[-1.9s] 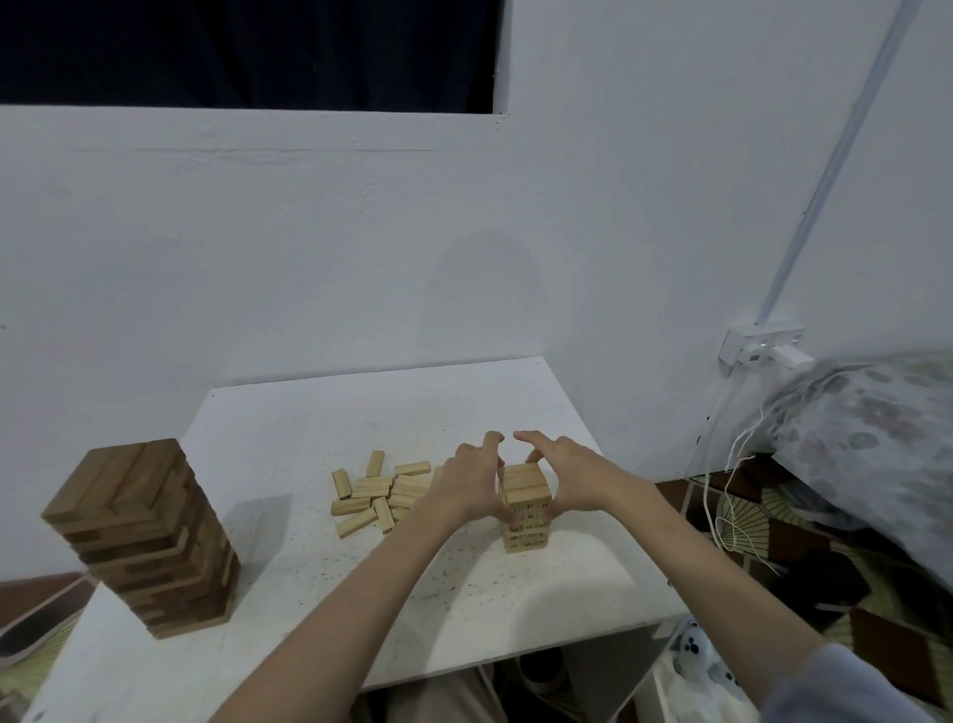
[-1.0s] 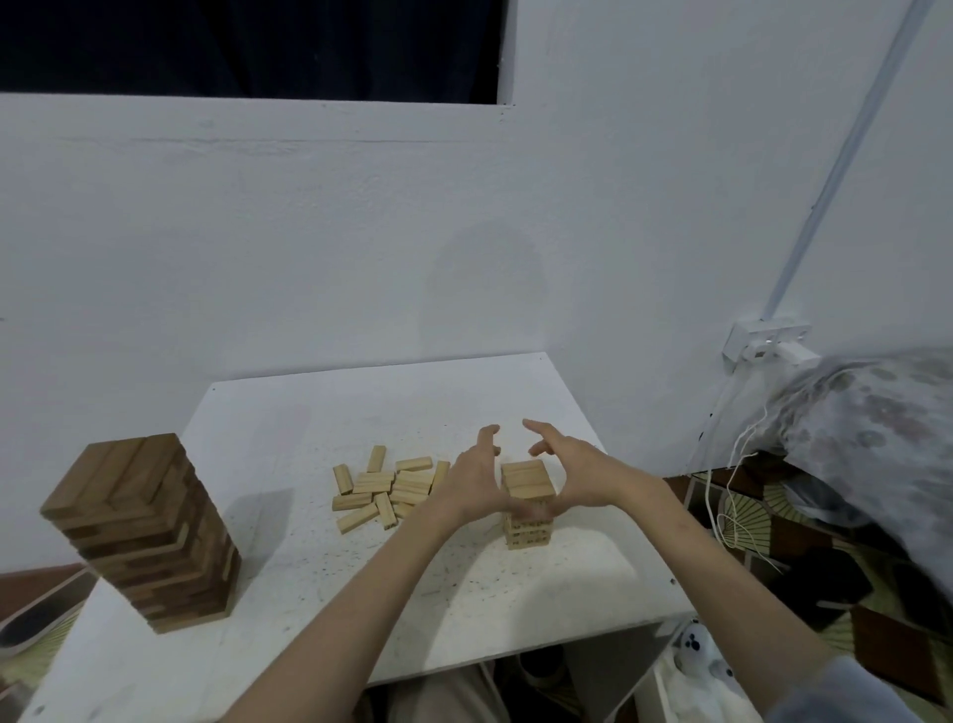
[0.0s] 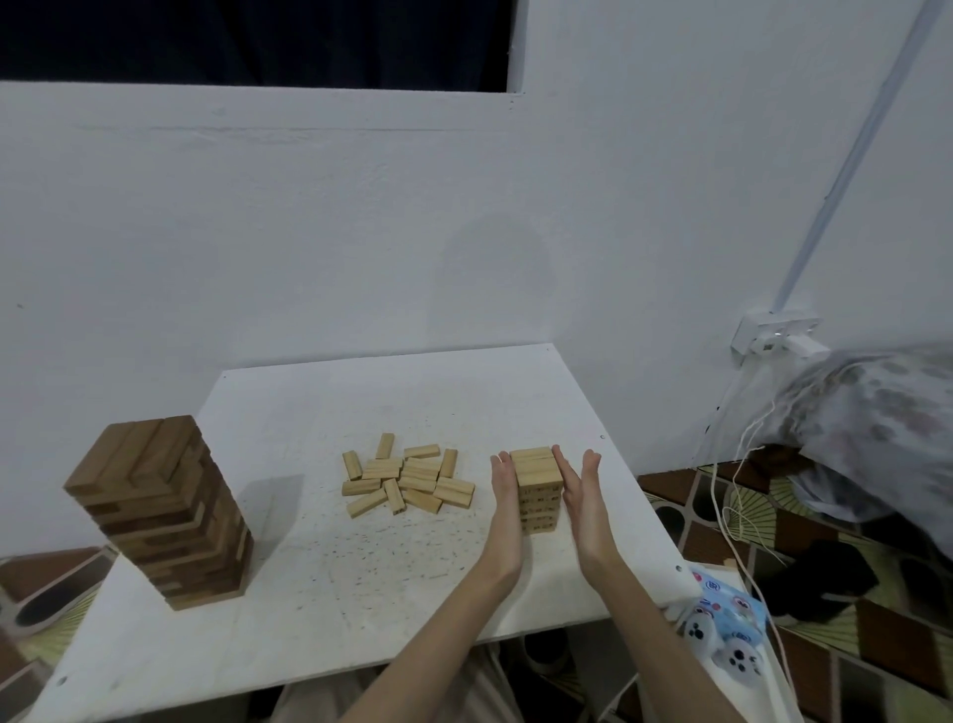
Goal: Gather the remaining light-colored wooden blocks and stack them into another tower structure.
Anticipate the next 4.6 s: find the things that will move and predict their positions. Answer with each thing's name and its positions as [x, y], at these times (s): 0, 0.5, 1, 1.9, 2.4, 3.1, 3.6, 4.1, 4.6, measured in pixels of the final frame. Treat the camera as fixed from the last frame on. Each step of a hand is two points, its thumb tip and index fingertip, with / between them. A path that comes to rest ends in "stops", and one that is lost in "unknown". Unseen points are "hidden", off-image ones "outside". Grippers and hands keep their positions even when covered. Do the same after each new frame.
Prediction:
set of three light wooden blocks: [360, 486] [360, 486] [360, 486] [360, 486] [360, 486] [360, 486] [360, 486] [363, 487] [370, 516]
left hand: [506, 460]/[508, 447] [504, 460]/[501, 443] [537, 502]/[506, 403] [536, 492]/[518, 405] [541, 494]/[514, 396] [364, 484]/[365, 476] [339, 501]/[347, 500] [361, 486]/[360, 464] [372, 517]/[369, 516]
right hand: [578, 450]/[559, 443] [582, 447]/[560, 436] [555, 503]/[547, 394] [547, 497]/[529, 401] [543, 497]/[528, 393] [435, 480]/[424, 473] [397, 522]/[385, 509] [378, 528]/[380, 502] [394, 519]/[376, 501]

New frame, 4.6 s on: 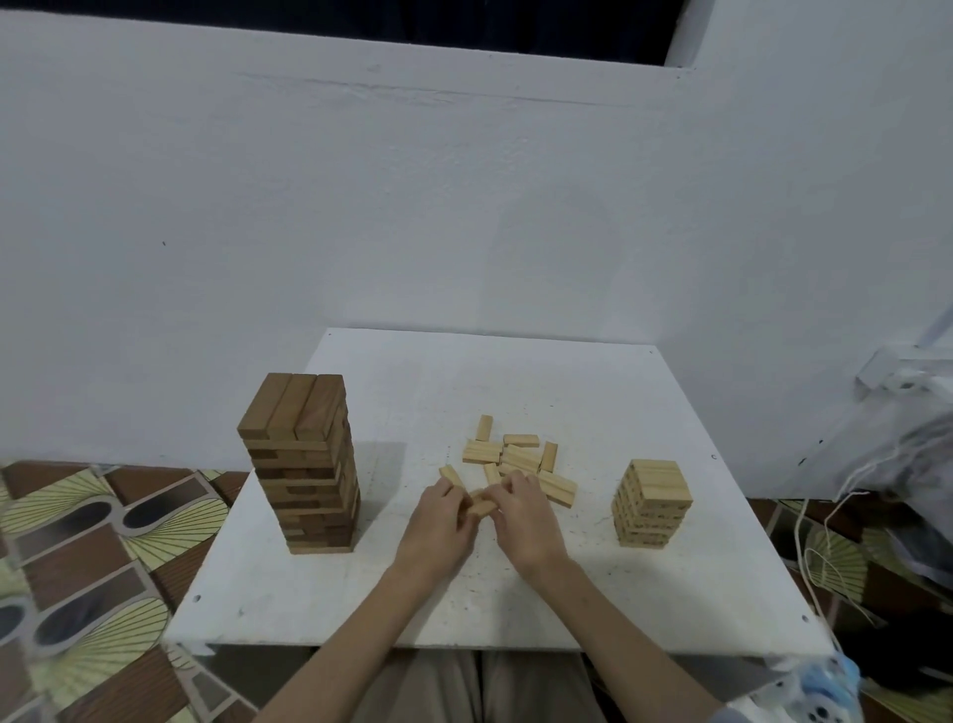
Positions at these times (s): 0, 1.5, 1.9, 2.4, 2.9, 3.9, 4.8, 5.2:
set of three light wooden blocks: [472, 498] [484, 517] [487, 518] [499, 520] stops
left hand: [477, 500]/[472, 498] [463, 502]/[464, 486] [484, 543]/[466, 475] [496, 546]/[490, 475] [495, 550]/[490, 478] [500, 554]/[491, 477] stops
right hand: [494, 505]/[477, 483] [469, 543]/[501, 470] [492, 551]/[514, 470] [504, 556]/[519, 477] [507, 552]/[509, 467] [502, 554]/[500, 468] [493, 554]/[500, 469] [502, 554]/[501, 470]

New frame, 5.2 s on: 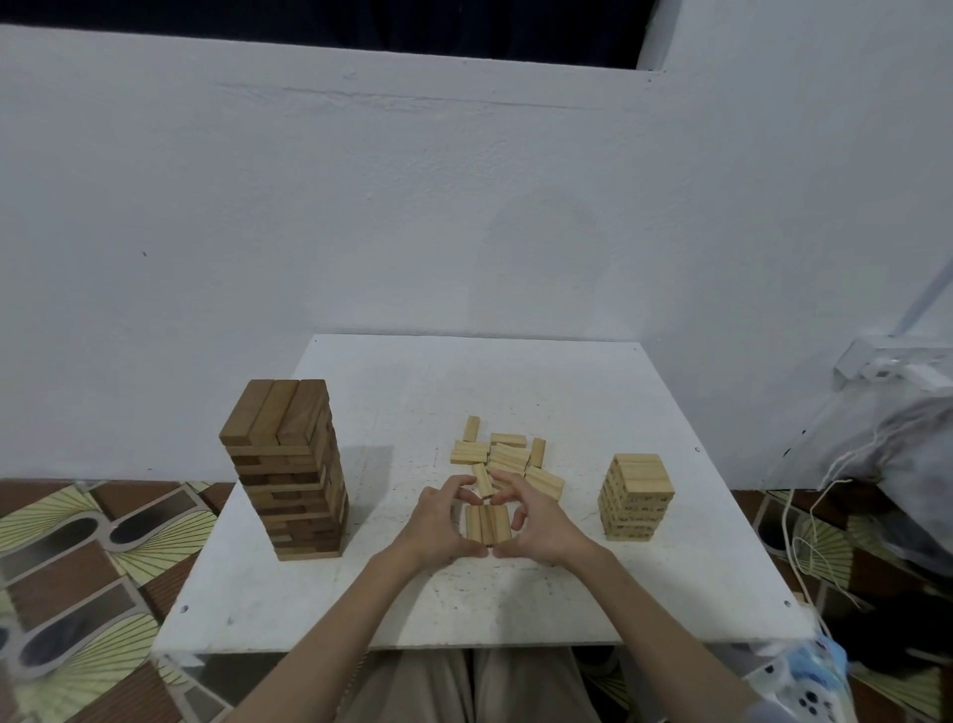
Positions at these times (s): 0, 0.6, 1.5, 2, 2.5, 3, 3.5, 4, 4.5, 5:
set of three light wooden blocks: [487, 523] [498, 512] [628, 462] [652, 463] [647, 467] stops
left hand: [491, 550]/[476, 478] [503, 540]/[485, 459] [635, 487]/[602, 403] [668, 482]/[622, 403] [665, 486]/[621, 409] [653, 503]/[614, 412] [647, 496]/[611, 415] [650, 495]/[615, 415] stops
right hand: [491, 552]/[488, 470] [500, 537]/[498, 459] [630, 488]/[616, 403] [656, 487]/[642, 410] [652, 492]/[637, 416] [660, 500]/[644, 415] [656, 500]/[648, 420] [655, 499]/[647, 420] [647, 501]/[637, 418] [642, 501]/[634, 416]

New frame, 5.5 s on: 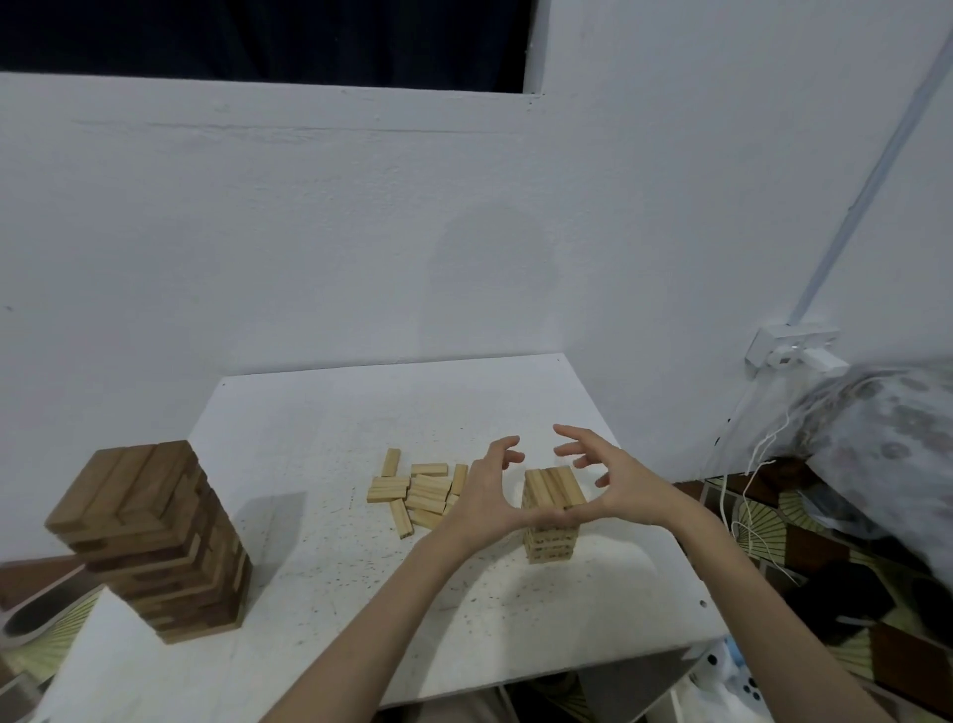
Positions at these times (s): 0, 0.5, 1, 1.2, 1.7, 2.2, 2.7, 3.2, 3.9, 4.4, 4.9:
left hand: [565, 507]/[522, 435] [510, 463]/[504, 448] [523, 476]/[544, 460] [520, 476]/[539, 458] [528, 483]/[550, 461] [541, 486]/[538, 479] [544, 486]/[540, 479] [570, 507]/[517, 432] [573, 518]/[539, 436] stops
right hand: [554, 517]/[551, 428] [612, 451]/[602, 439] [609, 517]/[587, 465] [613, 503]/[582, 464] [616, 496]/[586, 463] [611, 486]/[582, 462] [613, 482]/[581, 460] [575, 491]/[598, 414] [562, 522]/[543, 420] stops

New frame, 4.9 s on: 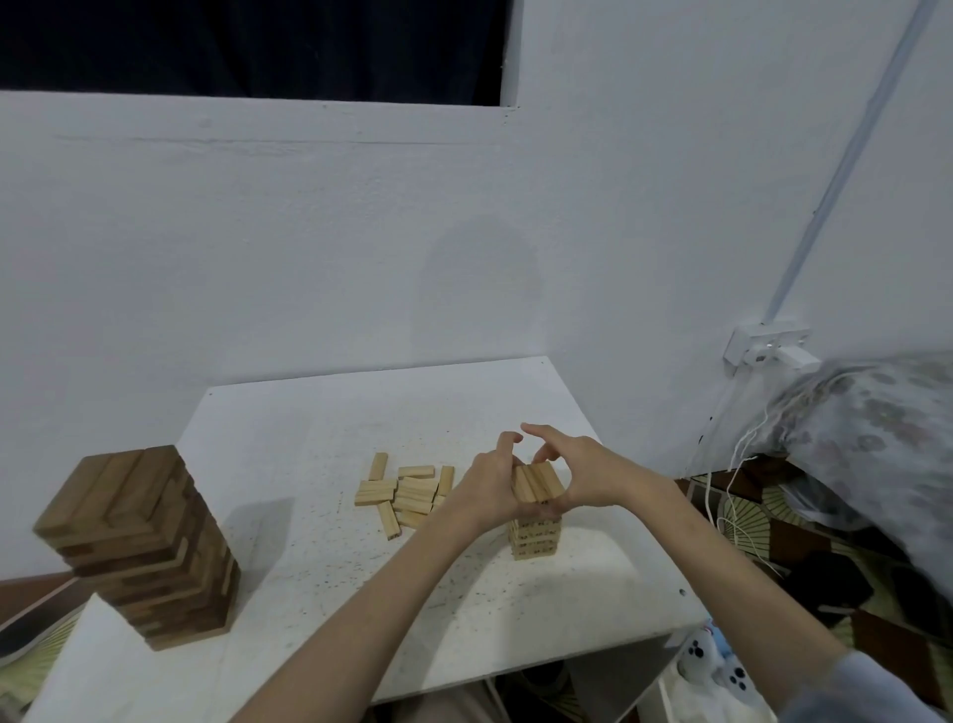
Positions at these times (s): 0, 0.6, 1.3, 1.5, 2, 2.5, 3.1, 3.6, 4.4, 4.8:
set of three light wooden blocks: [378, 498] [378, 498] [378, 498] [362, 500] [358, 519] [353, 564] [351, 579] [349, 575] stops
left hand: [559, 509]/[523, 433] [419, 462]/[411, 444] [356, 519]/[372, 493] [369, 517]/[379, 476] [362, 518]/[362, 507] [349, 553]/[355, 527] [376, 600]/[357, 528] [362, 589]/[348, 533] [359, 584]/[347, 536] [359, 579]/[344, 536]
right hand: [539, 513]/[522, 424] [463, 468]/[454, 427] [400, 539]/[395, 519] [376, 548]/[378, 518] [393, 554]/[391, 520] [428, 579]/[406, 536] [391, 589]/[394, 529] [399, 573]/[395, 528] [404, 564]/[403, 527] [404, 558]/[403, 528]

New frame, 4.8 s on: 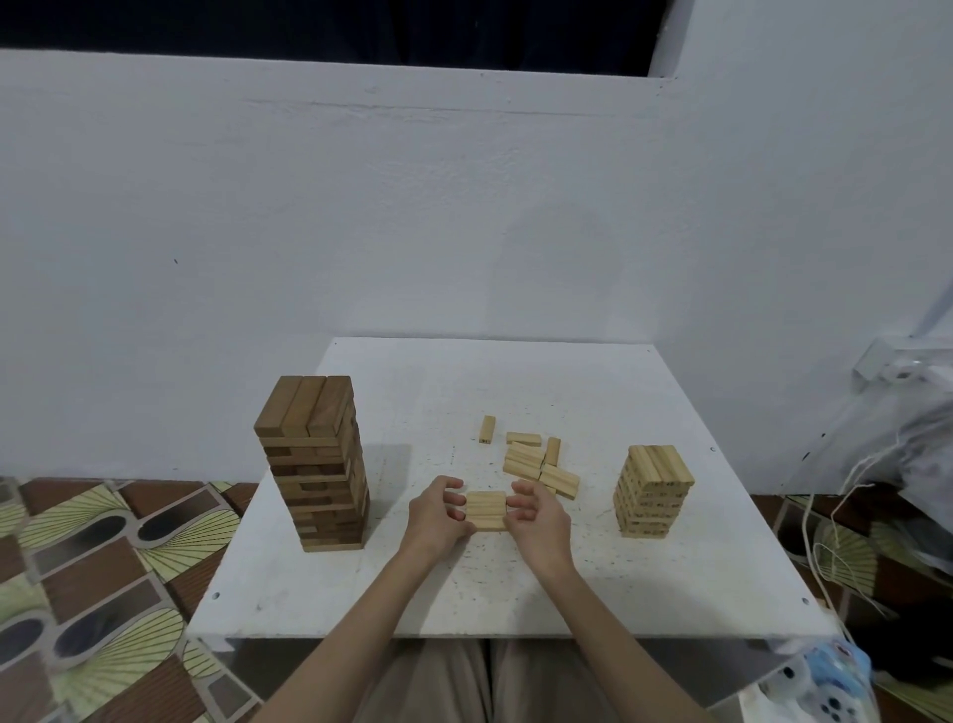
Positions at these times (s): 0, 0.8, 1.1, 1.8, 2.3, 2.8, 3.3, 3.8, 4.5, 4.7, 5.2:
set of three light wooden blocks: [485, 511] [485, 509] [486, 510] [487, 510] [514, 454] [588, 421] [663, 442] [672, 455] stops
left hand: [475, 525]/[460, 485] [474, 525]/[458, 488] [474, 525]/[460, 490] [476, 526]/[459, 492] [501, 471]/[481, 436] [574, 437]/[550, 398] [651, 459]/[621, 421] [659, 470]/[629, 432] [654, 460]/[622, 429] [617, 406]/[635, 437] [631, 383]/[638, 435]
right hand: [515, 515]/[514, 488] [514, 514]/[513, 488] [512, 513]/[512, 488] [512, 516]/[515, 490] [541, 461]/[544, 434] [615, 428]/[618, 397] [686, 452]/[692, 422] [696, 465]/[700, 436] [705, 457]/[706, 430] [732, 415]/[723, 417] [746, 403]/[692, 429]

